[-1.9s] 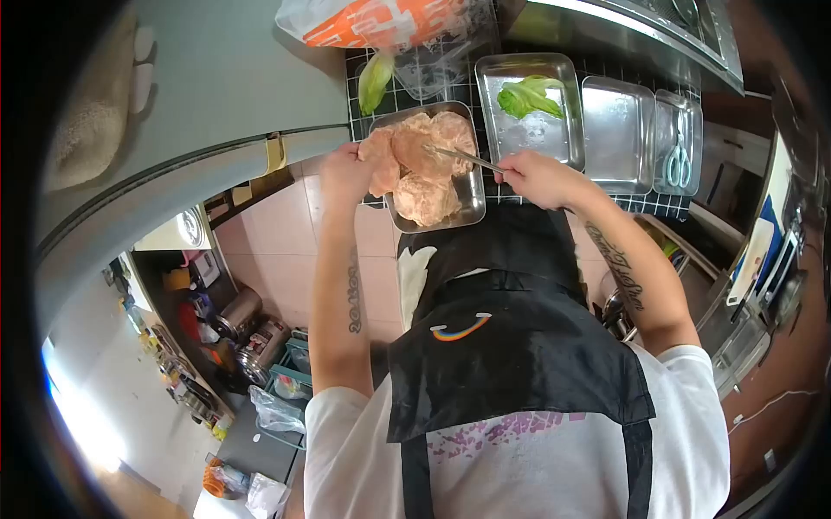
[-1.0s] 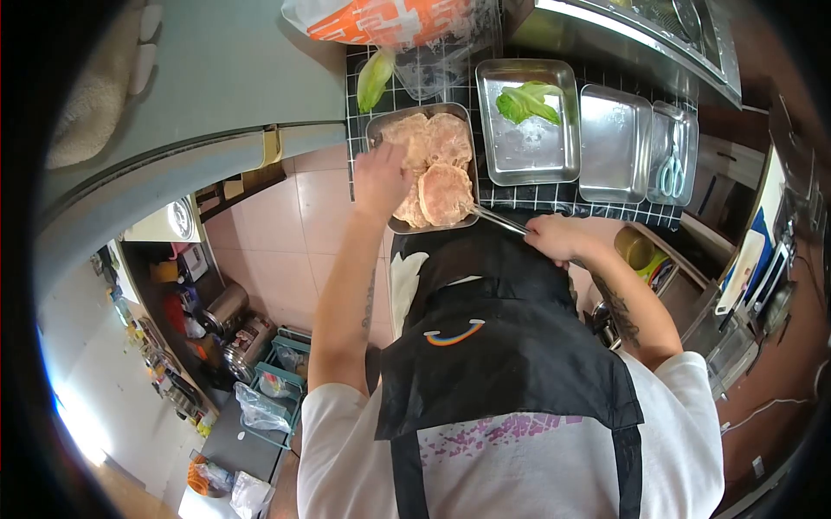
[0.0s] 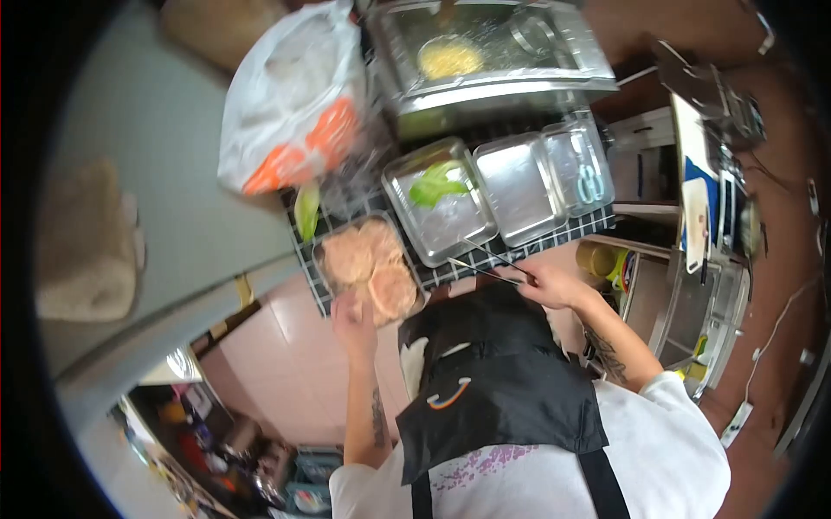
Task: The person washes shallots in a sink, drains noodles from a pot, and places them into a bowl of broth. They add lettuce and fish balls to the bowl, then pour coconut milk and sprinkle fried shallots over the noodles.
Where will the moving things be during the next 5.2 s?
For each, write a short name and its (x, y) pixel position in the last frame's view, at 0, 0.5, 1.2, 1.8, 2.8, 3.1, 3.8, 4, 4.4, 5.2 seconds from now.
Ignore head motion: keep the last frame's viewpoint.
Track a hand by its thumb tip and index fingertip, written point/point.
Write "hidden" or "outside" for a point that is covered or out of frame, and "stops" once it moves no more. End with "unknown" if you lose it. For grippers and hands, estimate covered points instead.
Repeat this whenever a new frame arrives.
long metal tongs: (493, 266) hidden hidden (692, 341) (697, 334) (700, 336) (700, 333) (696, 332) (694, 335) hidden
left hand: (367, 302)/(355, 292) (513, 274)/(506, 255) (707, 315)/(707, 311) (711, 327)/(709, 327) (694, 317)/(692, 318) (700, 315)/(700, 317) (698, 317)/(697, 316) (706, 318)/(704, 320) (710, 324)/(706, 327) (710, 331)/(702, 331)
right hand: (521, 289)/(518, 275) (683, 329)/(685, 328) (703, 330)/(703, 331) (696, 334)/(690, 336) (702, 329)/(697, 328) (707, 330)/(701, 329) (702, 334)/(696, 333) (700, 332)/(693, 330) (695, 337)/(690, 335) (680, 319)/(679, 314)

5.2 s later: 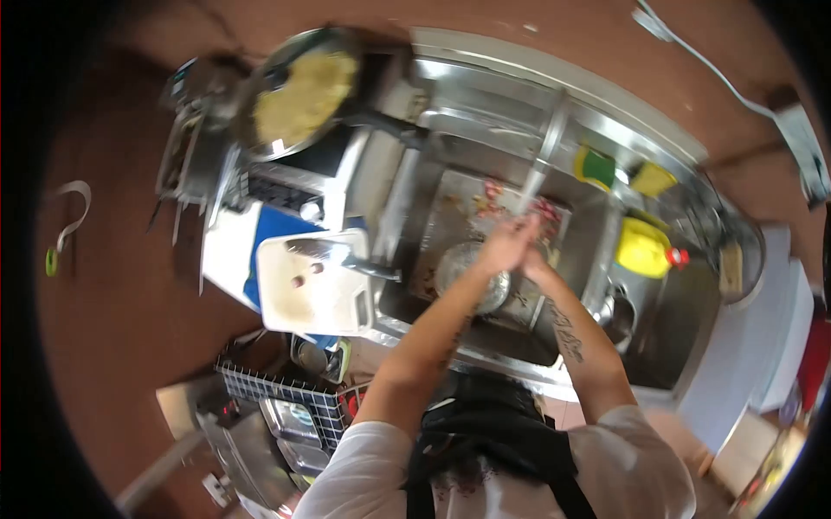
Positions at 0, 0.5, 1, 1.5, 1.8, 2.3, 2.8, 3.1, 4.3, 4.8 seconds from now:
long metal tongs: hidden hidden hidden (557, 221) (537, 266) (317, 444) (238, 489) (247, 478) (309, 454) (313, 452)
clump of yellow noodles: hidden hidden hidden hidden (251, 482) (251, 482) (251, 482) (253, 480) (255, 466) (256, 465)
left hand: (533, 220)/(530, 234) (504, 212)/(511, 221) (501, 187)/(508, 202) (459, 237)/(459, 213) (475, 333)/(468, 321) (355, 479)/(345, 466) (359, 511)/(358, 506) (366, 510)/(366, 506) (347, 504)/(355, 499) (351, 508)/(353, 506)
right hand: (507, 250)/(501, 242) (558, 125)/(548, 127) (573, 121)/(561, 117) (558, 255)/(564, 256) (566, 284)/(559, 272) (362, 424)/(356, 414) (239, 498)/(234, 493) (241, 486)/(240, 481) (315, 467)/(309, 454) (231, 503)/(220, 494)

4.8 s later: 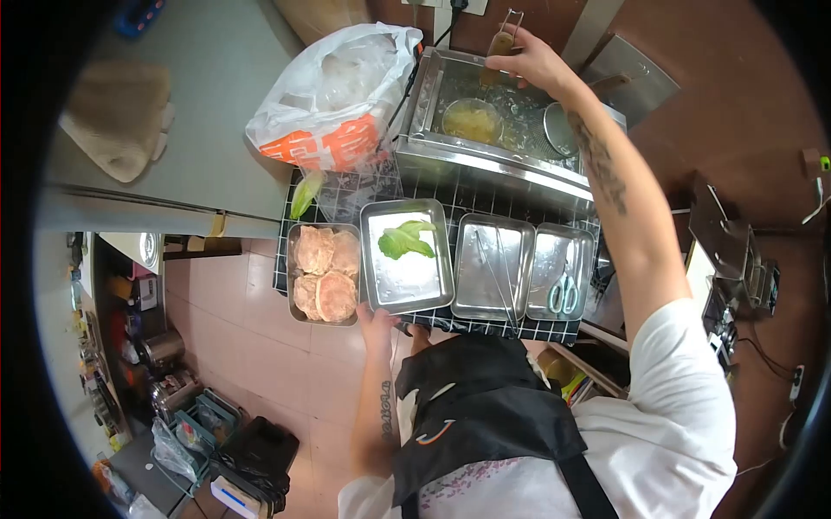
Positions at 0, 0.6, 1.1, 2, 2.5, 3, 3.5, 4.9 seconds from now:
deep steel tray: (406, 256) (409, 279) (412, 279) (410, 287) (417, 273) (416, 257) (407, 263) (403, 259)
broad lettuce leaf: (404, 244) (407, 267) (410, 262) (407, 267) (413, 255) (414, 236) (404, 242) (398, 241)
narrow lettuce leaf: (417, 227) (424, 244) (432, 237) (427, 242) (434, 230) (440, 206) (426, 212) (421, 213)
noodle strainer basket with wooden handle: (471, 122) (482, 106) (531, 85) (520, 98) (533, 82) outside hidden (534, 84)
clump of yellow noodles: (471, 125) (478, 108) (521, 90) (514, 105) (525, 91) outside hidden (525, 82)
left hand: (382, 311)/(372, 301) (378, 348)/(369, 321) (372, 355)/(362, 317) (376, 360)/(369, 332) (376, 351)/(368, 317) (372, 341)/(363, 309) stops
right hand: (489, 63)/(497, 35) (559, 72)/(560, 81) (640, 127)/(625, 129) (588, 153)/(578, 154) (612, 142)/(600, 142) (734, 111)/(713, 94) unknown

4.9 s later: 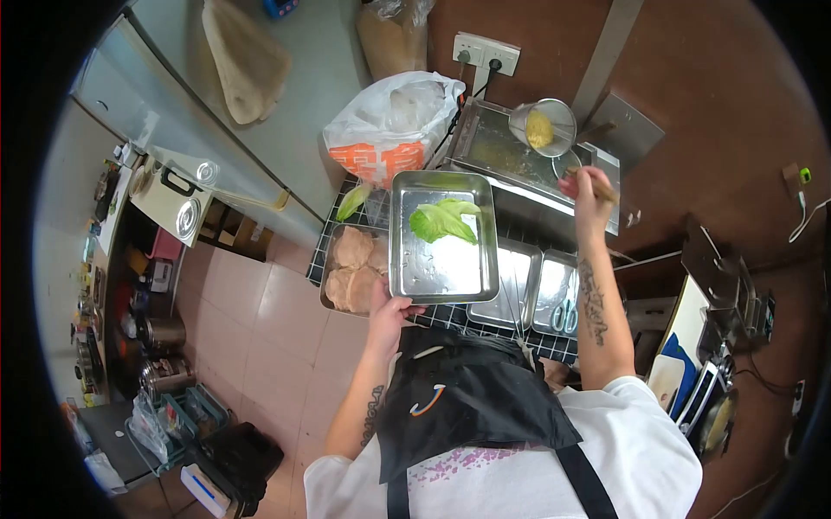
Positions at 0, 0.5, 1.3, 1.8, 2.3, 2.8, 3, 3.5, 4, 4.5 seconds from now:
long metal tongs: (514, 296) (514, 296) (514, 296) (514, 296) (467, 281) (413, 264) (201, 278) (112, 217) (123, 179) (127, 173)
deep steel tray: (443, 236) (459, 180) (453, 178) (365, 267) (290, 298) (196, 311) (164, 304) (115, 277) (106, 249) (115, 213)
broad lettuce leaf: (440, 224) (457, 168) (453, 160) (363, 256) (285, 289) (191, 306) (160, 300) (113, 275) (104, 247) (114, 211)
narrow lettuce leaf: (458, 208) (464, 150) (474, 138) (370, 230) (288, 263) (188, 286) (157, 284) (111, 264) (104, 237) (115, 202)
noodle strainer basket with wooden handle: (544, 127) (506, 120) (547, 69) (496, 142) (519, 144) hidden hidden hidden hidden hidden
clump of yellow noodles: (539, 128) (519, 132) (461, 219) (391, 306) (327, 325) (231, 324) (193, 313) (136, 281) (122, 258) (128, 222)
left hand: (405, 297)/(400, 276) (419, 233)/(413, 217) (401, 252)/(398, 217) (358, 349)/(343, 324) (284, 367)/(273, 350) (205, 365)/(199, 349) (173, 346)/(170, 335) (120, 300)/(121, 299) (104, 271)/(105, 268) (109, 232)/(111, 230)
right hand: (582, 169)/(577, 169) (564, 216)/(561, 211) (625, 131)/(622, 119) (512, 100)/(515, 99) (508, 324)/(521, 317) (430, 309)/(436, 300) (234, 294)/(233, 279) (126, 214)/(129, 208) (133, 172)/(137, 171) (137, 171)/(140, 171)

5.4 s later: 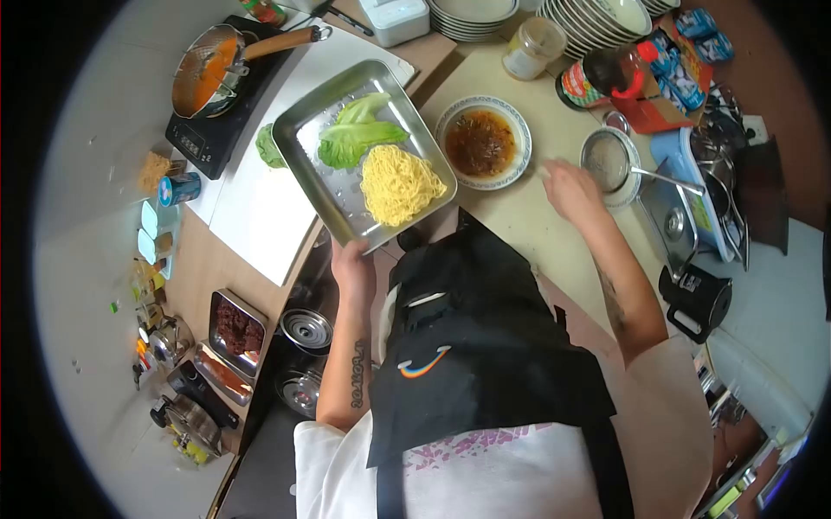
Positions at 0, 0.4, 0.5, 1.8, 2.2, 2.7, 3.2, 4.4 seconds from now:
long metal tongs: (519, 162) (534, 164) (543, 157) (559, 151) (549, 129) (506, 97) (545, 117) (555, 118)
deep steel tray: (364, 156) (374, 154) (373, 145) (375, 108) (384, 109) (411, 103) (490, 82) (474, 78)
broad lettuce leaf: (357, 141) (366, 141) (365, 134) (364, 96) (374, 96) (409, 110) (473, 126) (482, 125)
narrow lettuce leaf: (364, 108) (373, 109) (372, 102) (370, 66) (382, 66) (401, 95) hidden hidden
clump of yellow noodles: (400, 186) (408, 184) (408, 175) (497, 139) (498, 150) stops
left hand: (362, 244)/(344, 212) (374, 242)/(351, 207) (380, 233)/(352, 199) (383, 188)/(358, 161) (392, 190)/(367, 163) (402, 187)/(384, 150) (408, 162)/(413, 113) (392, 160)/(395, 112)
right hand: (560, 186)/(558, 181) (563, 185)/(562, 172) (584, 193)/(580, 173) (589, 169)/(582, 156) (605, 157)/(596, 134) (551, 97)/(536, 86) (592, 117)/(575, 110) (607, 129)/(592, 115)

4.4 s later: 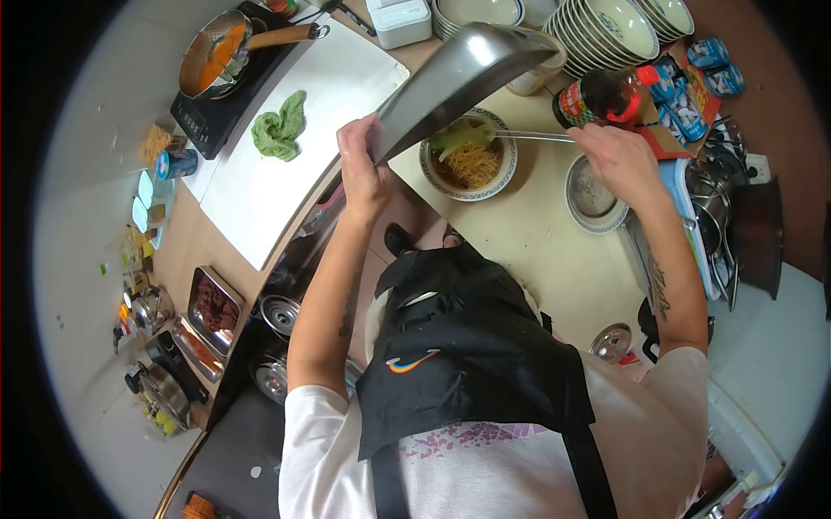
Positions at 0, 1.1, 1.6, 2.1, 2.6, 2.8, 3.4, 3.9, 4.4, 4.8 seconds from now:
long metal tongs: (530, 135) (522, 116) (517, 174) (521, 167) (503, 179) (512, 182) (502, 159) (518, 171) (461, 199) (479, 152)
deep steel tray: (457, 88) (427, 88) (328, 147) (316, 166) (328, 158) (336, 158) (341, 158) (350, 157) (379, 154) (385, 157)
broad lettuce leaf: (461, 136) (435, 101) (353, 180) (342, 194) (354, 187) (360, 186) (364, 188) (371, 188) (392, 190) (387, 144)
narrow lettuce leaf: hidden hidden (347, 164) (342, 174) (352, 167) (358, 166) (364, 168) (372, 169) (398, 169) (396, 178)
clump of yellow noodles: (473, 163) (473, 163) (478, 163) (475, 160) (462, 150) (456, 150) (444, 155) (438, 168) stops
left hand: (368, 163)/(374, 116) (380, 168)/(372, 136) (333, 232)/(317, 207) (325, 250)/(309, 226) (329, 244)/(315, 218) (333, 242)/(319, 215) (337, 242)/(322, 213) (341, 238)/(331, 209) (360, 232)/(349, 199) (361, 233)/(353, 204)
right hand: (590, 152)/(575, 135) (589, 140)/(577, 120) (558, 184)/(552, 173) (555, 191)/(550, 181) (540, 196)/(534, 191) (556, 202)/(551, 199) (549, 177)/(543, 174) (569, 202)/(564, 191) (523, 208)/(511, 197) (540, 179)/(538, 167)

